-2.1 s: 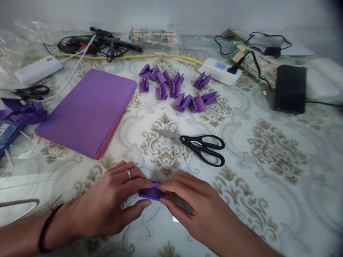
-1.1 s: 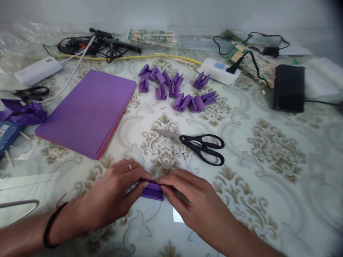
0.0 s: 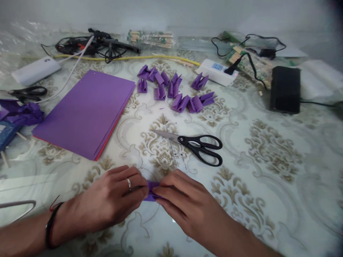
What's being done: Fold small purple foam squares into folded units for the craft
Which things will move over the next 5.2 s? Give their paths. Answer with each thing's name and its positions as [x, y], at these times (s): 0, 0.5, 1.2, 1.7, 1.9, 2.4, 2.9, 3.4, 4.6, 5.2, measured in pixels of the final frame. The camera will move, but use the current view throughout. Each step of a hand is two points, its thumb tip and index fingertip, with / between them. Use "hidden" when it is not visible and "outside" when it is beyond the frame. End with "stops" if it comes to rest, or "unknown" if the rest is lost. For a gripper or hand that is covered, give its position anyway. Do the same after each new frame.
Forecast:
small folded purple square: [151, 191] [149, 191] [150, 190] [146, 187] [146, 187] [150, 171] [154, 169] [155, 170] [157, 172] [159, 170]
large black-handled scissors: [190, 143] [190, 143] [190, 143] [190, 143] [190, 143] [189, 143] [230, 135] [232, 137] stops
clear plastic ruler: [174, 147] [174, 147] [174, 147] [174, 147] [174, 147] [174, 147] [174, 147] [174, 148] [171, 180] [169, 182]
right hand: [157, 197]/[152, 197] [163, 203]/[152, 199] [173, 209]/[153, 200] [167, 209]/[147, 198] [166, 208]/[146, 198] [190, 148]/[188, 137] [226, 138]/[225, 126] [177, 155]/[176, 138] [169, 169]/[160, 163] [166, 174]/[158, 160]

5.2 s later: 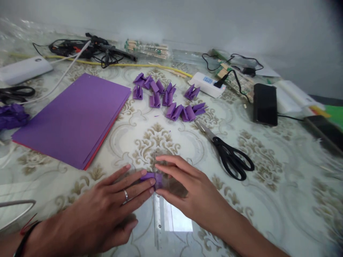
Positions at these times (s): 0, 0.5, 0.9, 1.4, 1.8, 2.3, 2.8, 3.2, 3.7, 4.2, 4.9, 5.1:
small folded purple square: [152, 179] [153, 180] [151, 180] [153, 181] [150, 191] stops
clear plastic ruler: [163, 194] [165, 195] [168, 194] [179, 191] [187, 196] [174, 186] [171, 186] [169, 191] [169, 193] [167, 195] [168, 200] [168, 200]
left hand: [125, 211]/[155, 192] [125, 210]/[155, 192] [127, 208]/[155, 192] [129, 209]/[155, 193] [145, 216]/[158, 199] [140, 210]/[157, 200] [143, 213]/[156, 204] [142, 209]/[154, 202] [141, 218]/[153, 210] [143, 215]/[155, 205] [143, 215]/[151, 217] [143, 215]/[153, 212]
right hand: [160, 184]/[152, 169] [159, 184]/[153, 170] [162, 184]/[157, 170] [172, 182]/[165, 168] [174, 174]/[163, 163] [163, 178]/[153, 167] [161, 180]/[150, 165] [159, 183]/[146, 171] [159, 186]/[147, 171] [161, 188]/[148, 174] [156, 194]/[143, 181] [157, 191]/[145, 178]

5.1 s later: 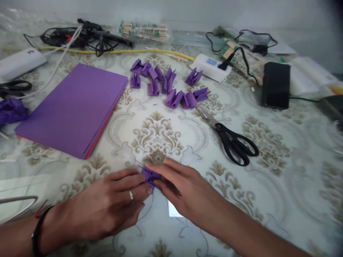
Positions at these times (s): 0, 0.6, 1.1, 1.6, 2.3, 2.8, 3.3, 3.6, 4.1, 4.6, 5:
small folded purple square: [150, 179] [150, 178] [152, 178] [149, 187] [153, 193] [153, 171] stops
clear plastic ruler: [166, 184] [167, 180] [179, 164] [189, 171] [187, 174] [178, 176] [170, 178] [170, 178] [171, 177] [173, 178] [189, 174]
left hand: [142, 199]/[153, 197] [142, 198]/[148, 203] [135, 202]/[156, 191] [138, 204]/[153, 196] [143, 206]/[155, 204] [141, 193]/[154, 178] [142, 195]/[158, 177] [142, 194]/[158, 177] [140, 194]/[158, 178] stops
right hand: [156, 178]/[144, 167] [157, 173]/[145, 162] [171, 157]/[160, 140] [181, 155]/[166, 144] [175, 160]/[169, 150] [170, 163]/[159, 140] [165, 168]/[154, 150] [163, 170]/[154, 151] [162, 170]/[155, 154] [165, 168]/[157, 153] [175, 154]/[170, 142]

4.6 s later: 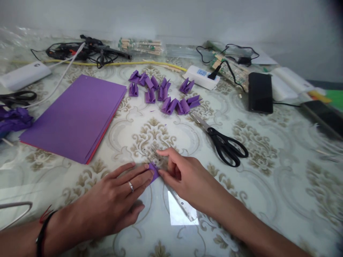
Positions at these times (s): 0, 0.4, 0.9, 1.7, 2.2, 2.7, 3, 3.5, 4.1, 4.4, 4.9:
small folded purple square: [151, 173] [152, 172] [147, 177] [147, 177] [148, 175] [148, 176] [143, 171] [144, 184] [143, 188] [142, 188] [140, 192]
clear plastic ruler: [169, 178] [183, 175] [160, 183] [155, 190] [174, 148] [169, 151] stops
left hand: [139, 197]/[155, 179] [139, 198]/[156, 180] [142, 182]/[145, 182] [140, 176]/[137, 180] [135, 170]/[136, 179] [139, 176]/[150, 173] [132, 177]/[132, 174] [143, 187]/[138, 200] [137, 184]/[128, 194] [136, 184]/[125, 197] [138, 194]/[128, 204]
right hand: [162, 171]/[154, 156] [172, 157]/[167, 146] [155, 175]/[149, 157] [152, 187]/[141, 169] [177, 150]/[169, 140] [159, 171]/[157, 174] [151, 167]/[149, 159] [143, 184]/[152, 195] [140, 189]/[153, 202] [142, 186]/[154, 202] [139, 194]/[147, 202]

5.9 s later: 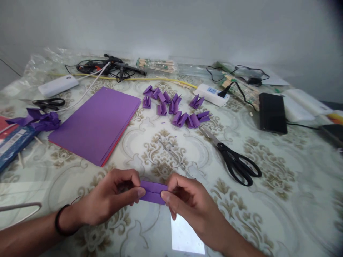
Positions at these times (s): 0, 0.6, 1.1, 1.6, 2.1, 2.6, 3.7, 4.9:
small folded purple square: [153, 193] [152, 192] [151, 194] [151, 188] [150, 190] [149, 185] [155, 190] [151, 185]
left hand: [148, 191]/[135, 199] [148, 192]/[133, 198] [146, 193]/[154, 192] [146, 190]/[148, 194] [144, 189]/[136, 183] [147, 188]/[140, 198] [141, 188]/[144, 189] [135, 182]/[126, 190]
right hand: [158, 190]/[171, 203] [158, 189]/[169, 204] [162, 194]/[160, 198] [165, 191]/[162, 187] [160, 192]/[163, 201] [156, 195]/[160, 205] [156, 195]/[167, 209] [163, 190]/[172, 202]

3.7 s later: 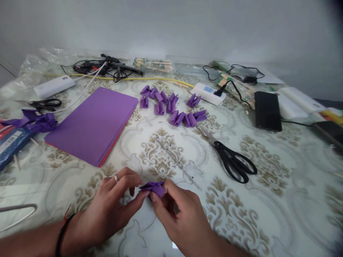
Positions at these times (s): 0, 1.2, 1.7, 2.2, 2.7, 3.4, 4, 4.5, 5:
small folded purple square: [153, 189] [149, 184] [150, 182] stops
left hand: [139, 187]/[142, 188] [133, 182]/[124, 190] [135, 180]/[125, 189] [141, 182]/[130, 192] [142, 184]/[133, 196] [142, 185]/[139, 191] [142, 180]/[137, 188] [135, 177]/[126, 185] [133, 179]/[125, 186]
right hand: [154, 194]/[164, 208] [161, 189]/[170, 201] [160, 187]/[169, 200] [160, 183]/[167, 196] [155, 186]/[162, 201] [156, 186]/[161, 198] [157, 183]/[163, 194] [161, 182]/[169, 195] [162, 184]/[169, 195]

